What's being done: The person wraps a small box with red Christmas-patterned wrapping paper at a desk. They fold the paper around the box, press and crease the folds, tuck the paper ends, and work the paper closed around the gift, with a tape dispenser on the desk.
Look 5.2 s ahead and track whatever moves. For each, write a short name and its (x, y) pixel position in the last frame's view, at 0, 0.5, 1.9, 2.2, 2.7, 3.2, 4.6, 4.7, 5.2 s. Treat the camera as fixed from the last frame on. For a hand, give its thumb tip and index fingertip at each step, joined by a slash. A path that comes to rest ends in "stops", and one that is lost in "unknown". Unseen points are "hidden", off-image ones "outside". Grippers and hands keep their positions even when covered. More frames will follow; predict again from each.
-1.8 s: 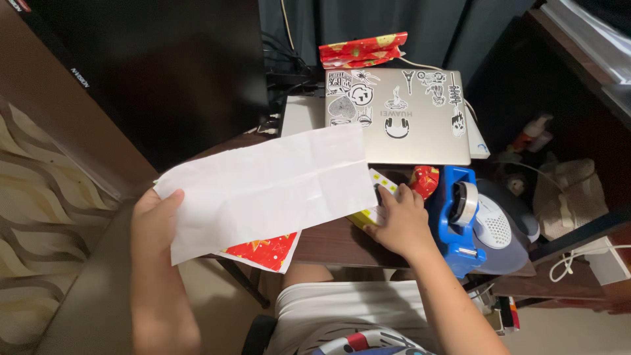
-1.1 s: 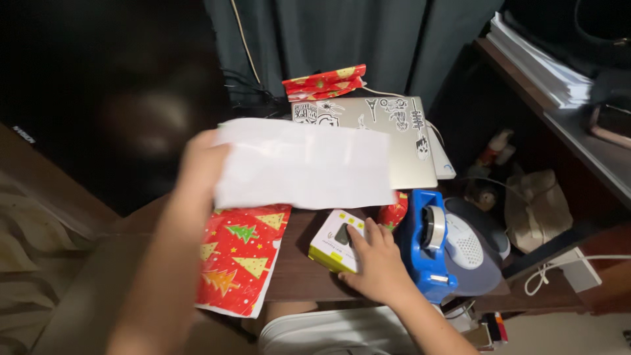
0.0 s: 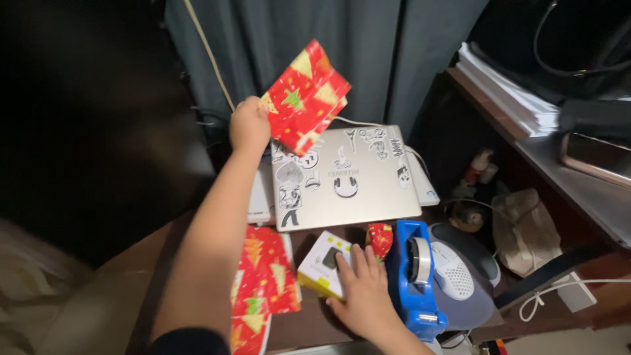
large red Christmas wrapping sheet: (305, 98) (311, 187) (296, 296) (308, 309) (333, 230) (400, 216) (418, 218) (405, 225) (299, 292)
red Christmas wrapping paper strip: (266, 271) (266, 271) (266, 271) (266, 271) (251, 265) (235, 258) (261, 148) stops
red Christmas wrapping paper piece: (249, 332) (249, 332) (249, 332) (249, 332) (249, 332) (230, 335) (306, 155) stops
small white and lime-green box: (327, 264) (306, 333) (306, 333) (306, 333) (306, 333) (306, 333) (306, 333) hidden hidden
left hand: (270, 95)/(266, 94) (245, 204)/(268, 204) (276, 313)/(298, 296) (247, 291)/(254, 285) (185, 278)/(180, 254) (223, 266)/(199, 213) (318, 238)/(258, 187) (298, 241)/(291, 204) (200, 278)/(212, 246)
right hand: (332, 302)/(340, 252) (349, 221)/(349, 203) (327, 300)/(326, 257) (342, 279)/(347, 250) (423, 236)/(415, 219) (475, 240)/(457, 224) (495, 287)/(479, 278) (482, 286)/(466, 274) (391, 256)/(430, 211)

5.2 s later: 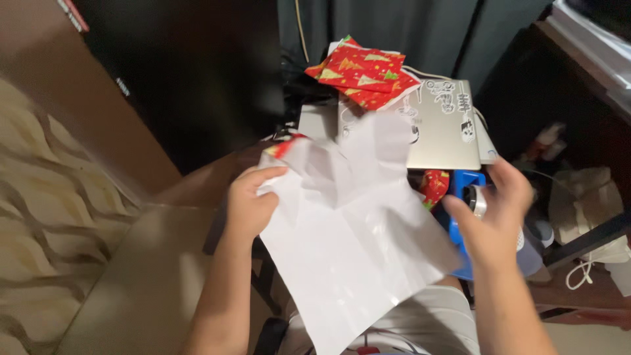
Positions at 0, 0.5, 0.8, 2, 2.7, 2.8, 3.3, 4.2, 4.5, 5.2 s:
large red Christmas wrapping sheet: (350, 227) (344, 237) (340, 227) (349, 263) (355, 268) (355, 270) (360, 266) (363, 237) (363, 235) (356, 236)
small white and lime-green box: hidden hidden hidden (347, 223) (355, 230) (354, 231) (365, 229) (372, 219) (366, 219) (360, 226)
left hand: (270, 196)/(284, 170) (280, 189)/(282, 177) (272, 190)/(270, 168) (302, 192)/(302, 166) (337, 281)/(323, 237) (337, 284)/(320, 235) (333, 319)/(345, 304) (362, 254)/(365, 223) (350, 255)/(350, 225) (349, 246)/(360, 212)
right hand: (448, 202)/(496, 163) (403, 175)/(417, 149) (406, 174)/(428, 149) (358, 257)/(343, 201) (376, 253)/(344, 213) (372, 259)/(343, 211) (414, 333)/(391, 288) (422, 230)/(417, 206) (428, 227)/(428, 206) (363, 270)/(371, 229)

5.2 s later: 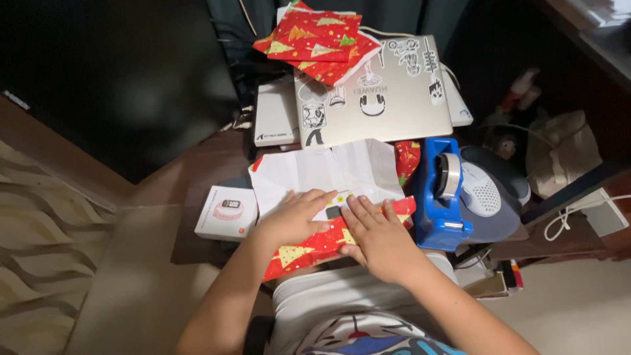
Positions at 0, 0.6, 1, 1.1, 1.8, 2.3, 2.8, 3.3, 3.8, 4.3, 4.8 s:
left hand: (328, 228)/(335, 191) (360, 267)/(351, 234) (359, 263)/(352, 230) (358, 263)/(352, 230) (338, 244)/(340, 232) (273, 232)/(280, 232) (331, 252)/(329, 201) (330, 250)/(329, 206) (329, 256)/(332, 208) (327, 260)/(333, 207) (329, 251)/(323, 187)
right hand: (343, 251)/(347, 208) (350, 184)/(347, 167) (327, 158)/(322, 145) (326, 161)/(323, 150) (343, 231)/(336, 214) (340, 228)/(330, 216) (342, 229)/(331, 218) (343, 226)/(334, 216) (347, 229)/(348, 201) (362, 213)/(369, 191) (357, 214)/(356, 203)

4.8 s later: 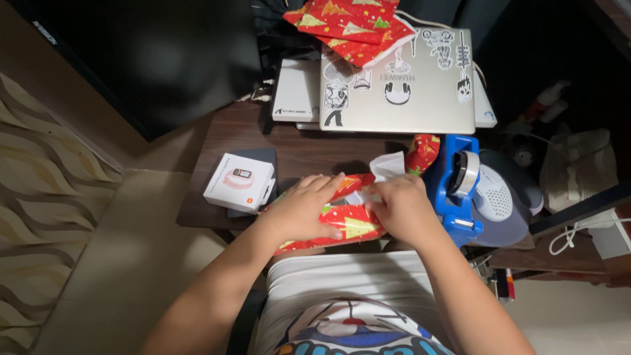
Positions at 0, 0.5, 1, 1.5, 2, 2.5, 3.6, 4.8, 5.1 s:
large red Christmas wrapping sheet: (345, 209) (345, 211) (347, 209) (347, 209) (347, 208) (344, 212) (380, 248) (345, 232) (357, 220)
left hand: (337, 238)/(339, 173) (334, 233)/(345, 189) (333, 234)/(346, 212) (334, 237)/(347, 216) (336, 245)/(352, 204) (337, 244)/(348, 185) (318, 199)/(333, 172) (316, 136)/(316, 107) (282, 140)/(270, 108)
right hand: (370, 205)/(371, 193) (372, 204)/(380, 204) (351, 236)/(355, 221) (352, 235)/(356, 221) (356, 231)/(359, 217) (357, 235)/(360, 221) (398, 241)/(368, 198) (356, 239)/(344, 184) (368, 226)/(358, 173)

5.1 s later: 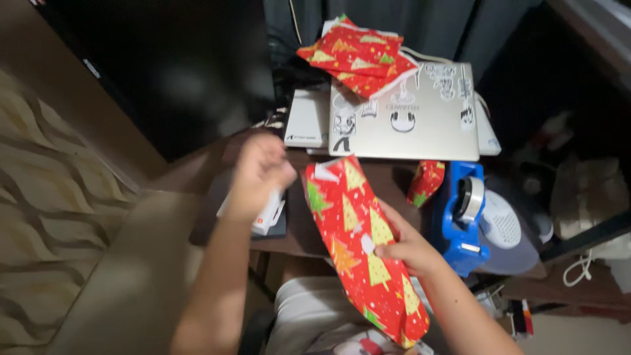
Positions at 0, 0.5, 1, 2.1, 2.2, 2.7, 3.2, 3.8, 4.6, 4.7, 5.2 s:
large red Christmas wrapping sheet: (365, 247) (370, 254) (367, 231) (389, 202) (386, 202) (396, 187) (354, 217) (351, 222) (355, 230) (358, 230) (369, 259)
left hand: (292, 168)/(282, 138) (330, 175)/(333, 174) (306, 161)/(282, 143) (338, 256)/(328, 249) (335, 253)/(322, 245) (305, 248)/(301, 230) (345, 213)/(319, 180) (339, 209)/(325, 167) (345, 233)/(339, 202) (350, 245)/(343, 208) (348, 279)/(356, 239)
right hand: (376, 253)/(366, 200) (380, 257)/(367, 208) (383, 235)/(373, 201) (415, 200)/(393, 187) (410, 199)/(389, 187) (415, 195)/(413, 167) (365, 206)/(374, 169) (366, 203)/(368, 165) (381, 219)/(374, 184) (387, 231)/(383, 191) (414, 219)/(390, 208)

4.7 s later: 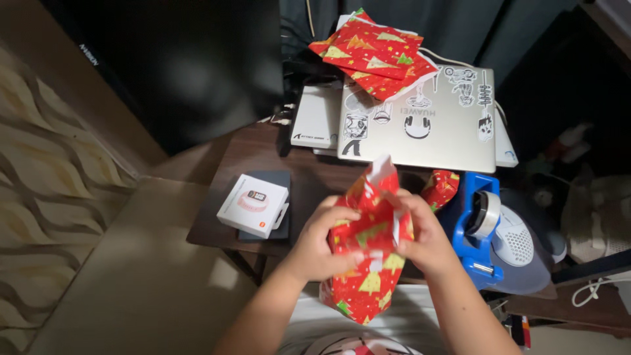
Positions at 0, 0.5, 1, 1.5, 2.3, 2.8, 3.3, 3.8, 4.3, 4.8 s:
large red Christmas wrapping sheet: (367, 242) (378, 274) (366, 261) (367, 257) (381, 257) (377, 265) (371, 263) (374, 256) (377, 257) (377, 260)
left hand: (358, 257)/(353, 218) (354, 292)/(365, 251) (347, 286)/(354, 246) (352, 287)/(360, 246) (372, 303)/(390, 263) (361, 274)/(399, 253) (365, 194)/(360, 170) (374, 248)/(365, 235) (380, 250)/(383, 230) (386, 259)/(392, 229)
right hand: (398, 244)/(395, 201) (429, 236)/(404, 223) (431, 208)/(431, 188) (382, 284)/(398, 231) (386, 282)/(412, 216) (376, 276)/(398, 205) (373, 273)/(397, 206) (383, 262)/(407, 199) (380, 271)/(406, 201) (381, 272)/(407, 202)

